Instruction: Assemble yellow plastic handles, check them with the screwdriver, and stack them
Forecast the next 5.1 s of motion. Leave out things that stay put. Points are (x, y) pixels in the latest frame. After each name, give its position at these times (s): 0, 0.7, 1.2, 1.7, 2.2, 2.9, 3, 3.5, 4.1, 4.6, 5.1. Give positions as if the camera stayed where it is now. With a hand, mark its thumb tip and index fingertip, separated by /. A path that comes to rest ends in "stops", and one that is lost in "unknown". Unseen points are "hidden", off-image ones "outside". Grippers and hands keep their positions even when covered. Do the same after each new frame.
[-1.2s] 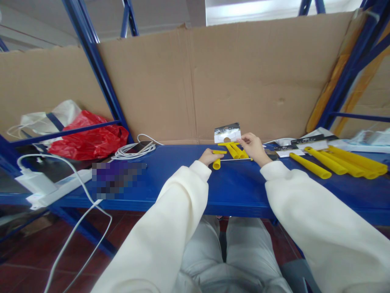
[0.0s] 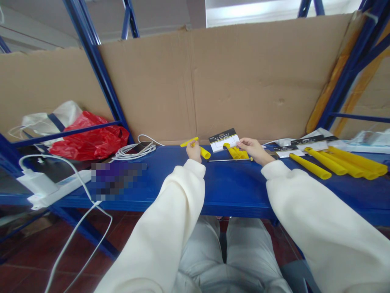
black and white packaging card: (224, 140) (219, 143) (220, 143) (222, 141) (223, 138) (223, 136) (223, 137) (222, 141) (221, 144) (218, 146) (217, 146)
yellow plastic scraper handle: (199, 150) (199, 147) (220, 149) (231, 159) (231, 161) (233, 161) (233, 162) (237, 163) stops
left hand: (197, 142)/(196, 138) (203, 134)/(198, 134) (218, 134)/(215, 135) (205, 130)/(218, 133) (224, 143)/(222, 141) (221, 142)/(215, 139) (221, 142)/(217, 139) (220, 142)/(216, 143) (219, 144)/(214, 140) (215, 149)/(214, 140) (215, 147)/(213, 140)
right hand: (234, 142)/(236, 146) (232, 146)/(235, 149) (231, 145)/(236, 148) (232, 143)/(236, 146) (235, 142)/(237, 145) (232, 140)/(237, 143) (232, 139)/(237, 143) (231, 140)/(235, 142) (231, 144)/(236, 142) (226, 150)/(230, 146) (226, 159)/(222, 148)

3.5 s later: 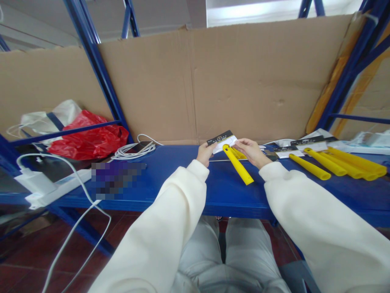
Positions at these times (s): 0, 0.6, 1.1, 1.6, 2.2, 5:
black and white packaging card: (222, 142) (221, 144) (217, 146) (217, 146) (219, 146) (324, 131)
yellow plastic scraper handle: (236, 164) (238, 163) (236, 163) (237, 162) (239, 161) (335, 148)
left hand: (219, 142)/(215, 143) (219, 144)/(213, 141) (214, 149)/(213, 140) (215, 147)/(213, 140) (215, 147)/(214, 141) (219, 151)/(221, 148)
right hand: (231, 140)/(235, 142) (231, 145)/(236, 142) (226, 150)/(230, 146) (226, 159)/(222, 148) (229, 160)/(217, 154) (318, 147)/(318, 139)

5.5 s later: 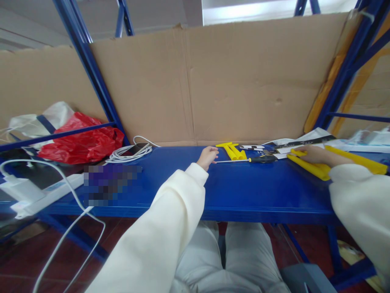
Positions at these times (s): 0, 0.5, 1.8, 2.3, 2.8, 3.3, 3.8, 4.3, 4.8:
yellow plastic scraper handle: (230, 152) (230, 152) (223, 150) (213, 153) (223, 150) (221, 149) (206, 160) (205, 161) (207, 163)
left hand: (217, 153)/(219, 150) (218, 153)/(219, 150) (217, 152)/(215, 149) (216, 153)/(216, 151) (224, 156)/(223, 147) (220, 157)/(221, 149) (217, 158)/(219, 153) (217, 160)/(218, 156) (220, 162)/(219, 158)
right hand: (300, 154)/(292, 151) (298, 153)/(293, 157) (224, 149)/(223, 147) (214, 158)/(214, 159) (235, 137)/(236, 138) (236, 141)/(236, 142) (219, 161)/(224, 164) (235, 153)/(238, 157) (245, 160)/(250, 163)

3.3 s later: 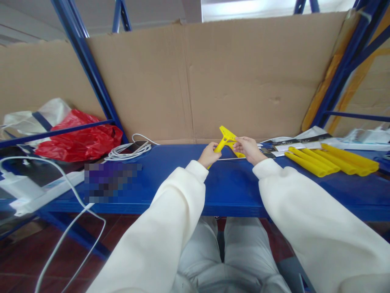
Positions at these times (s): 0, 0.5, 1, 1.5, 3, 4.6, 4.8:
yellow plastic scraper handle: (220, 146) (205, 157) (205, 159) stops
left hand: (220, 155)/(220, 147) (217, 156)/(218, 151) (216, 157)/(217, 154) stops
right hand: (235, 139)/(235, 140) (219, 158)/(223, 162) (234, 150)/(237, 155) (244, 158)/(249, 161) (266, 154)/(271, 152) (264, 155)/(268, 153) (262, 149)/(267, 151)

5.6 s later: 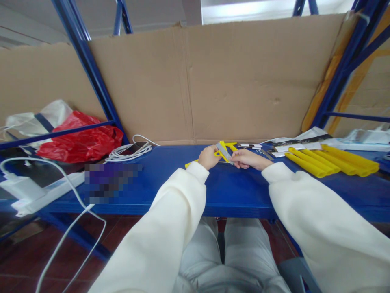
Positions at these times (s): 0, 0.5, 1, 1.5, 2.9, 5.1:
metal scraper blade: (225, 153) (227, 152) (228, 150) (229, 151) (234, 153) (232, 153)
left hand: (220, 157)/(219, 154) (220, 157)/(218, 153) (220, 157)/(219, 153) (222, 157)/(227, 147) (227, 158)/(233, 153) (225, 159)/(231, 154)
right hand: (226, 159)/(233, 161) (226, 159)/(234, 161) (226, 157)/(236, 159) (227, 157)/(236, 156) (239, 144)/(243, 148) (245, 156)/(244, 156)

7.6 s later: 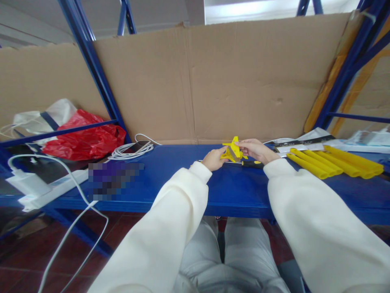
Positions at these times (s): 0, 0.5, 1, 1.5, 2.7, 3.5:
yellow plastic clamp plate: (235, 146) (234, 155) (234, 155) (233, 152) (232, 157) (233, 157)
left hand: (227, 160)/(229, 147) (228, 162)/(230, 147) (228, 161)/(231, 146) (227, 157)/(231, 150) (226, 160)/(232, 154) (228, 163)/(234, 156)
right hand: (229, 143)/(239, 147) (227, 150)/(235, 151) (226, 151)/(236, 151) (227, 147)/(235, 149) (245, 148)/(246, 149) (262, 153)/(258, 151)

